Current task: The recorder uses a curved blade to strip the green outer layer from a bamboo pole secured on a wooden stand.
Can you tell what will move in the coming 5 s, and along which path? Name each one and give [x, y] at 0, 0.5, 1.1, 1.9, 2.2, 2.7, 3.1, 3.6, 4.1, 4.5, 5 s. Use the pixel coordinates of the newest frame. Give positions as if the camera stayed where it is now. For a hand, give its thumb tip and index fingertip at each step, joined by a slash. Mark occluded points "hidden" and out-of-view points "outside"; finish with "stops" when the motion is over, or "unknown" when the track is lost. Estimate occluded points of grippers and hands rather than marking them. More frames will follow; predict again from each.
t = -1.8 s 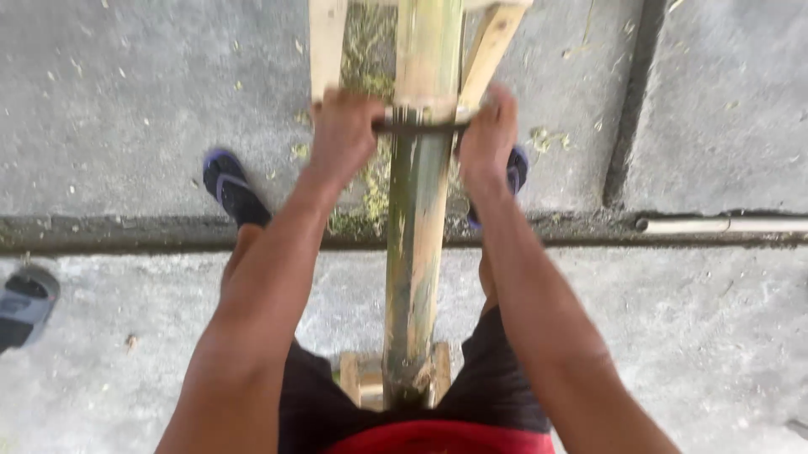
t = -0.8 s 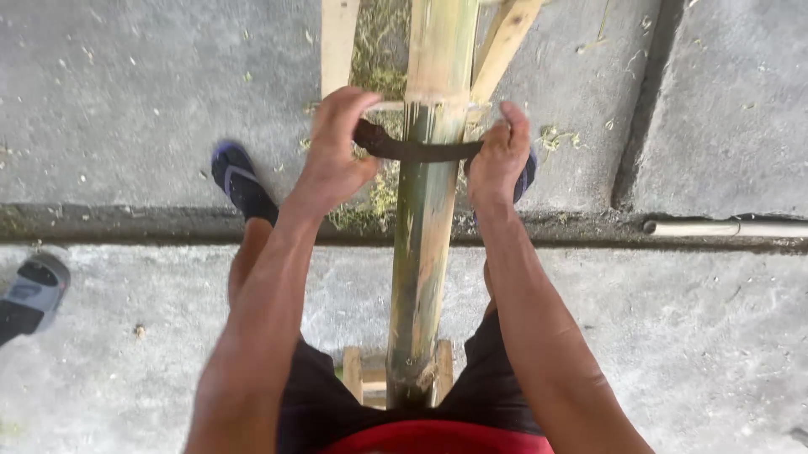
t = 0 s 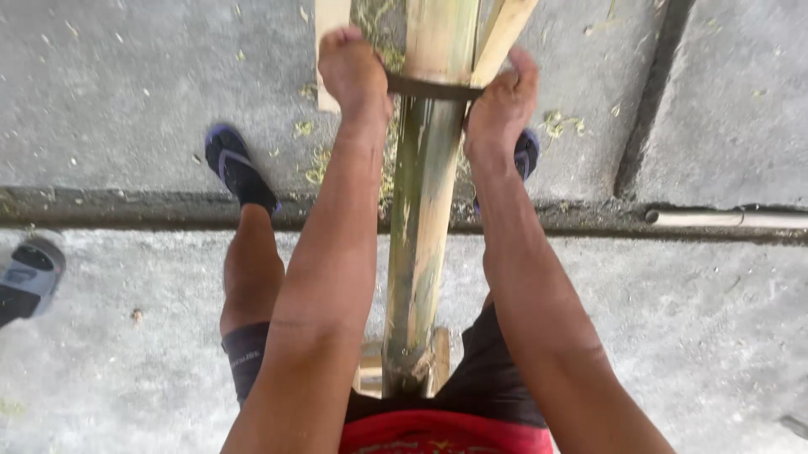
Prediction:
curved metal blade: [419, 88] [421, 115] [422, 85] [428, 133] [426, 105] [421, 106] [419, 102] [435, 69] [341, 100] [339, 226] [435, 86]
left hand: [364, 58]/[366, 52] [367, 83]/[369, 77] [356, 50]/[365, 49] [365, 65]/[365, 62] [367, 59]/[369, 54] [369, 91]/[366, 82] [369, 57]/[366, 44] [374, 93]/[376, 87] [270, 115]/[265, 108] [279, 222]/[276, 220] [377, 97]/[374, 120]
right hand: [508, 92]/[508, 67] [501, 102]/[507, 71] [499, 89]/[515, 59] [509, 100]/[536, 72] [513, 89]/[535, 59] [507, 81]/[529, 54] [510, 91]/[525, 56] [510, 92]/[522, 61] [486, 32]/[530, 17] [443, 180]/[475, 134] [503, 95]/[498, 98]

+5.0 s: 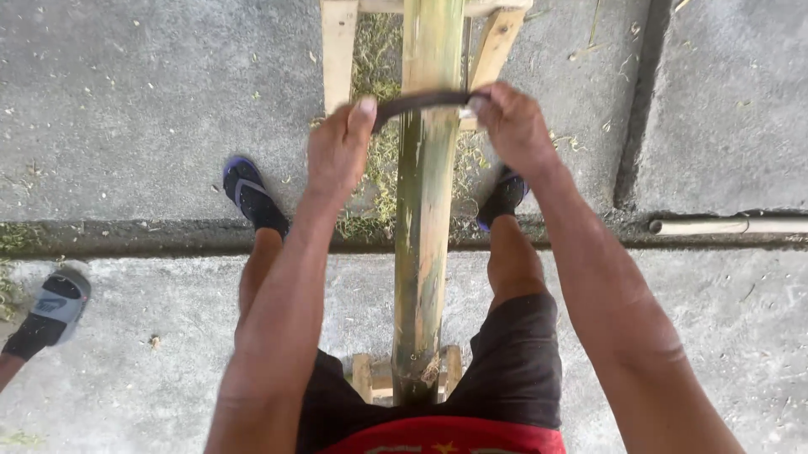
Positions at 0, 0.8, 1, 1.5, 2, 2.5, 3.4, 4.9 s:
curved metal blade: [410, 102] [415, 118] [419, 105] [416, 91] [408, 95] [280, 201] [429, 110] [428, 96]
bamboo pole: [425, 179] [425, 179] [425, 179] [425, 179] [425, 179] [425, 179] [401, 176] [407, 171]
left hand: [360, 112]/[359, 134] [387, 95]/[381, 117] [390, 96]/[383, 116] [388, 90]/[382, 106] [378, 104]/[376, 121] [271, 229]/[283, 241] [380, 97]/[383, 105] [383, 105]/[386, 116]
right hand: [469, 107]/[466, 111] [473, 92]/[480, 103] [474, 98]/[480, 109] [473, 99]/[478, 111] [469, 91]/[480, 102] [434, 54]/[480, 32] [378, 191]/[447, 159] [381, 190]/[450, 159]

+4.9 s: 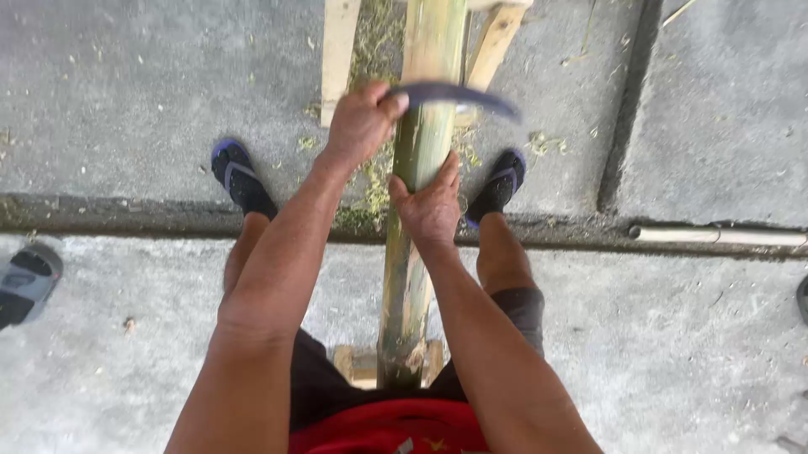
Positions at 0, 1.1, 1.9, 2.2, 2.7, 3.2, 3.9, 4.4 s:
curved metal blade: [444, 92] [290, 318] [315, 330] [387, 269] [441, 188] [422, 169] [265, 186] [237, 381]
bamboo pole: [422, 166] [434, 193] [443, 208] [443, 208] [436, 210] [438, 205] [437, 198] [434, 213]
left hand: [400, 98]/[401, 109] [288, 359]/[291, 365] [314, 358]/[314, 362] [368, 299]/[367, 303] [408, 195]/[393, 187] [396, 189]/[387, 187] [281, 223]/[286, 222] [247, 423]/[253, 424]
right hand: [392, 184]/[461, 156] [378, 293]/[388, 272] [567, 286]/[580, 266] [478, 293]/[499, 274] [403, 314]/[457, 273] [405, 313]/[458, 274] [404, 313]/[457, 272] [429, 302]/[451, 270]

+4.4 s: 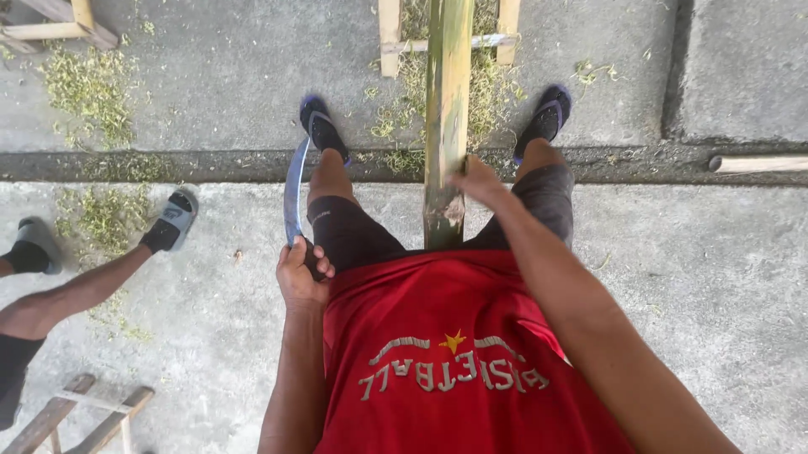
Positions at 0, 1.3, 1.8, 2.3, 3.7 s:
curved metal blade: [293, 202] [352, 142] [383, 145] [390, 147] [433, 182]
bamboo pole: [448, 95] [458, 69] [466, 61] [482, 65] [471, 81]
left hand: [298, 237]/[303, 244] [354, 186]/[355, 189] [393, 173]/[384, 169] [412, 176]/[403, 168] [437, 192]/[444, 193]
right hand: [447, 175]/[471, 158] [473, 180]/[470, 172] [476, 197]/[478, 187] [479, 204]/[486, 189] [436, 128]/[485, 105]

